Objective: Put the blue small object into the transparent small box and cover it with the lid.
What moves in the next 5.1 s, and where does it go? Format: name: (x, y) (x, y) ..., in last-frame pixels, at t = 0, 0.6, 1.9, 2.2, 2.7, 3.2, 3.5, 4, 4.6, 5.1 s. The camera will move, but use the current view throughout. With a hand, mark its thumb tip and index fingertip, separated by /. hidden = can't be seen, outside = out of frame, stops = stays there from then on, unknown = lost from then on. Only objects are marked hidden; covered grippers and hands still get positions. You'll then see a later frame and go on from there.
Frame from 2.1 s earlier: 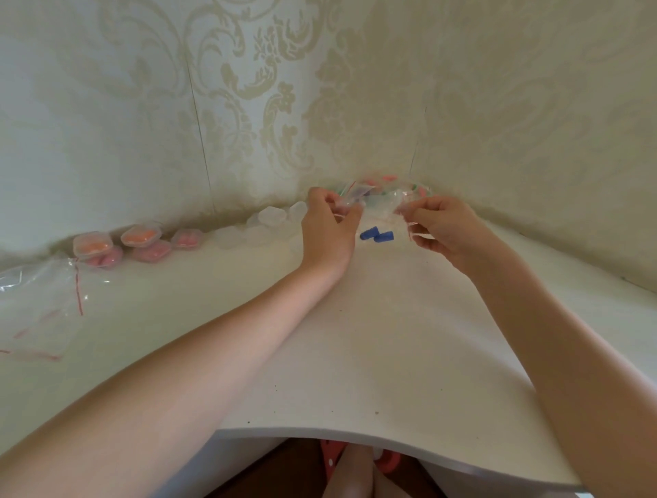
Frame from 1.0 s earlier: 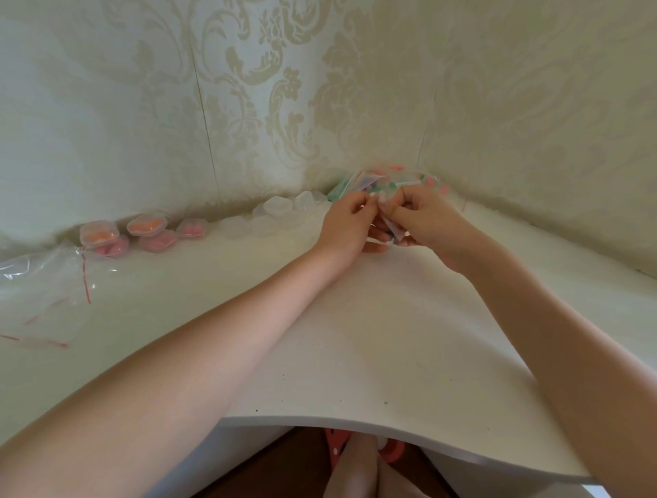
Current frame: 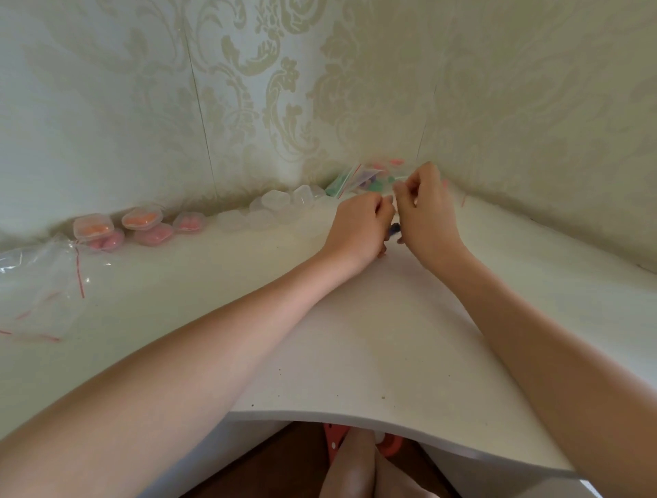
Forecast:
clear zip bag with red seal: (394, 214) (388, 197) (336, 177) (196, 163) (82, 222) (1, 287) outside hidden hidden hidden
blue earplug: (394, 229) hidden (418, 168) (408, 210) hidden hidden hidden hidden hidden hidden
left hand: (383, 192)/(382, 223) (378, 173)/(376, 205) (293, 165)/(297, 169) (143, 142)/(132, 131) (25, 186)/(30, 179) outside outside (76, 262)/(60, 230) (111, 212)/(93, 201) (313, 214)/(308, 177)
right hand: (400, 182)/(408, 187) (375, 210)/(369, 191) (405, 172)/(404, 176) (413, 203)/(402, 198) (398, 219)/(386, 219) (393, 219)/(380, 225) (392, 219)/(380, 224) (388, 219)/(374, 227) (376, 214)/(364, 234) (370, 217)/(362, 234)

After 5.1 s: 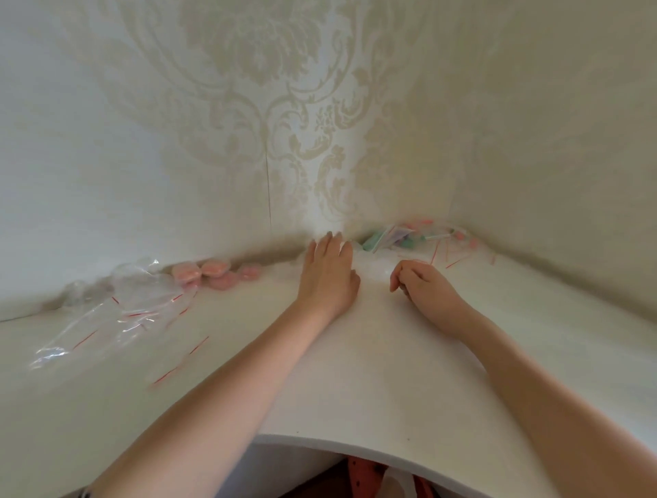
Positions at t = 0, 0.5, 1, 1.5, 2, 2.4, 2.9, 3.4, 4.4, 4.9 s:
small transparent lidded box: hidden hidden hidden (363, 253) (400, 258) (401, 259) (383, 267) (394, 264) (393, 257) (393, 258)
left hand: (351, 268)/(349, 236) (360, 265)/(363, 249) (360, 266)/(355, 260) (352, 263)/(359, 241) (380, 272)/(404, 244) (404, 279)/(411, 253) (401, 281)/(395, 244) (404, 282)/(402, 248) (391, 247)/(400, 261) (386, 252)/(400, 258)
right hand: (402, 273)/(394, 288) (408, 272)/(395, 286) (393, 259)/(397, 289) (418, 254)/(402, 260) (384, 263)/(399, 259) (398, 252)/(398, 271) (386, 257)/(392, 272) (392, 250)/(391, 261) (398, 250)/(390, 256) (395, 250)/(383, 253)

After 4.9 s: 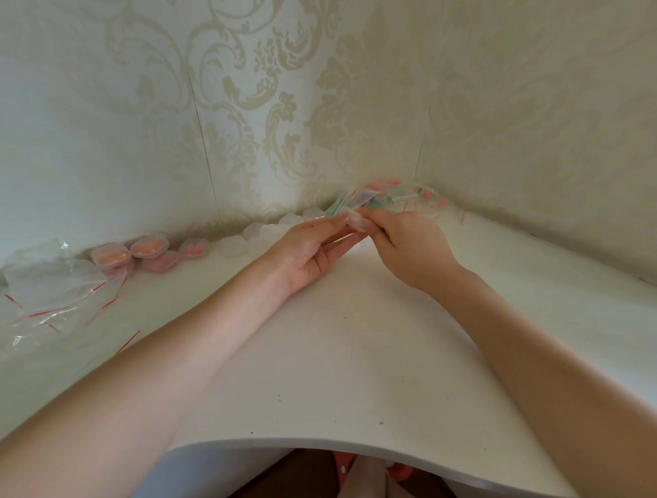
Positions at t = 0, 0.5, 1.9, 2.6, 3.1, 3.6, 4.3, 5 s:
blue earplug: (390, 230) (384, 232) (386, 214) (360, 234) (351, 225) (349, 231) (355, 233) (343, 230)
blue earplug: hidden hidden hidden hidden (384, 213) (370, 221) (390, 227) (381, 237)
left hand: (349, 215)/(365, 220) (348, 206)/(346, 219) (347, 214)/(359, 223) (356, 224)/(368, 229) (351, 219)/(363, 228) (347, 221)/(356, 232) (347, 223)/(358, 228) (345, 235)/(354, 229)
right hand: (358, 211)/(345, 217) (350, 227)/(349, 202) (361, 208)/(374, 210) (359, 215)/(352, 216) (371, 209)/(362, 203) (375, 215)/(363, 213) (353, 225)/(366, 238) (378, 229)/(353, 218)

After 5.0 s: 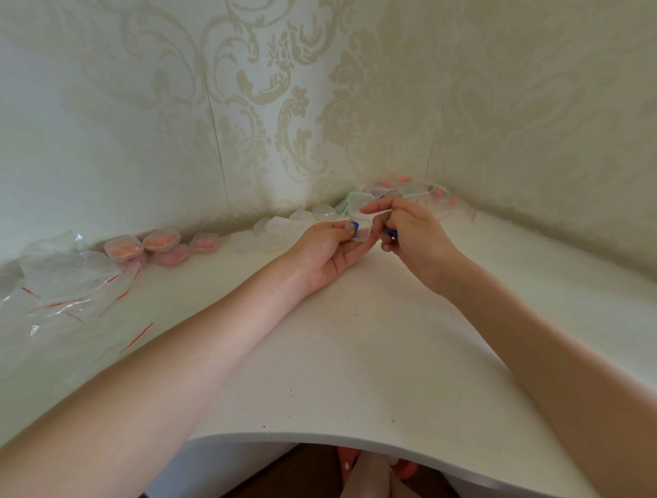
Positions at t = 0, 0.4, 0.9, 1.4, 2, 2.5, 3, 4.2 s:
blue earplug: (353, 227) (357, 226) (361, 225) (359, 226) (360, 224) (361, 227) (364, 230) (305, 208)
blue earplug: (392, 234) (385, 213) (376, 213) (373, 219) (369, 225) (365, 224) (372, 226) (308, 213)
small transparent lidded box: (360, 221) (363, 219) (365, 216) (366, 216) (365, 215) (365, 216) (369, 220) (304, 210)
left hand: (355, 232)/(365, 226) (360, 231)/(374, 225) (364, 226)/(377, 224) (362, 227)/(378, 226) (362, 227)/(377, 228) (362, 230)/(378, 228) (366, 229)/(379, 229) (294, 199)/(300, 198)
right hand: (390, 226)/(364, 214) (369, 219)/(374, 213) (374, 221)/(361, 207) (373, 229)/(362, 227) (364, 230)/(364, 223) (367, 227)/(366, 222) (367, 228)/(374, 207) (369, 209)/(357, 215)

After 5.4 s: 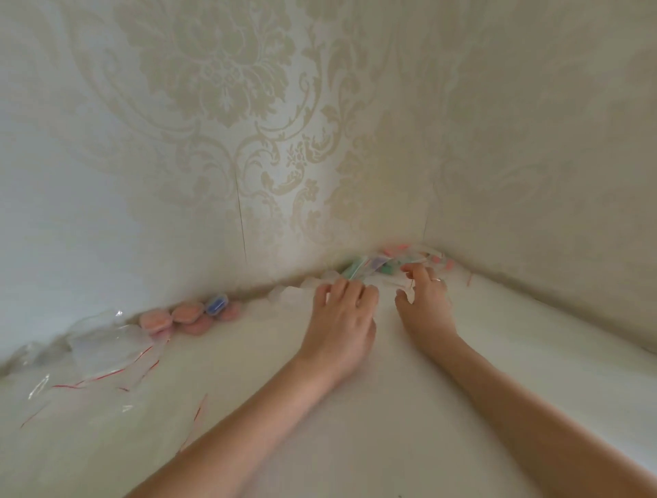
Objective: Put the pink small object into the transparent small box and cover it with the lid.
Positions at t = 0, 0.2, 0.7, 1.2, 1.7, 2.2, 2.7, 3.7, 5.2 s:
clear zip bag with red seal: (402, 254) (402, 252) (386, 267) (419, 303) (394, 289) (399, 303) (405, 301) (395, 296) (409, 292)
pair of pink earplugs: (394, 251) (394, 249) (377, 276) (411, 334) (371, 305) hidden hidden hidden (395, 294)
left hand: (360, 319)/(366, 307) (398, 332)/(404, 321) (389, 281)/(362, 262) (404, 312)/(402, 309) (356, 281)/(356, 285) (410, 310)/(398, 305) (406, 302)/(405, 296) (390, 302)/(388, 323) (382, 291)/(380, 301)
right hand: (403, 291)/(404, 269) (412, 275)/(410, 246) (406, 250)/(395, 256) (433, 276)/(414, 282) (422, 286)/(414, 287) (396, 295)/(403, 307) (401, 289)/(405, 303) (401, 295)/(406, 320) (393, 288)/(383, 280)

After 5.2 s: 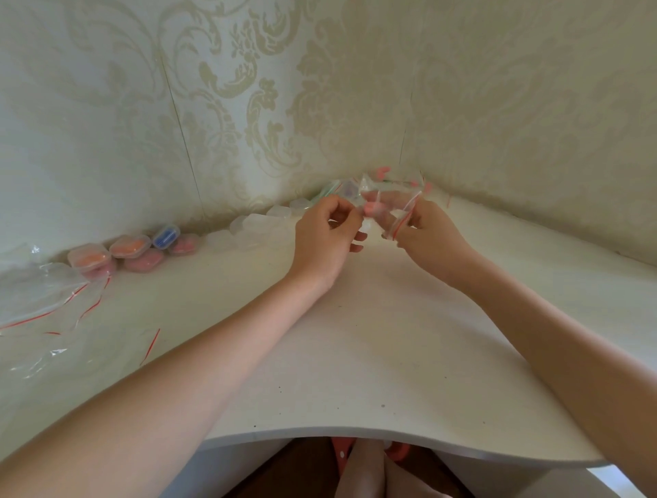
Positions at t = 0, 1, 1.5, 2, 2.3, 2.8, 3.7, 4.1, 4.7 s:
clear zip bag with red seal: (388, 205) (383, 217) (366, 219) (349, 223) (332, 217) (239, 189) (117, 295) stops
pair of pink earplugs: (372, 208) (373, 216) (373, 215) (358, 224) (371, 213) (385, 233) hidden hidden (401, 239)
left hand: (357, 208)/(356, 219) (346, 210)/(346, 216) (337, 214)/(342, 219) (316, 217)/(321, 218) (287, 220)/(292, 217) (179, 166)/(158, 153) (240, 225)/(251, 213) (297, 239)/(307, 227) (300, 252)/(322, 233)
right hand: (370, 201)/(358, 195) (367, 209)/(363, 212) (366, 210)/(370, 222) (356, 216)/(358, 228) (370, 205)/(360, 221) (374, 236)/(387, 238) (386, 246)/(395, 242) (394, 245)/(376, 243) (391, 224)/(390, 235)

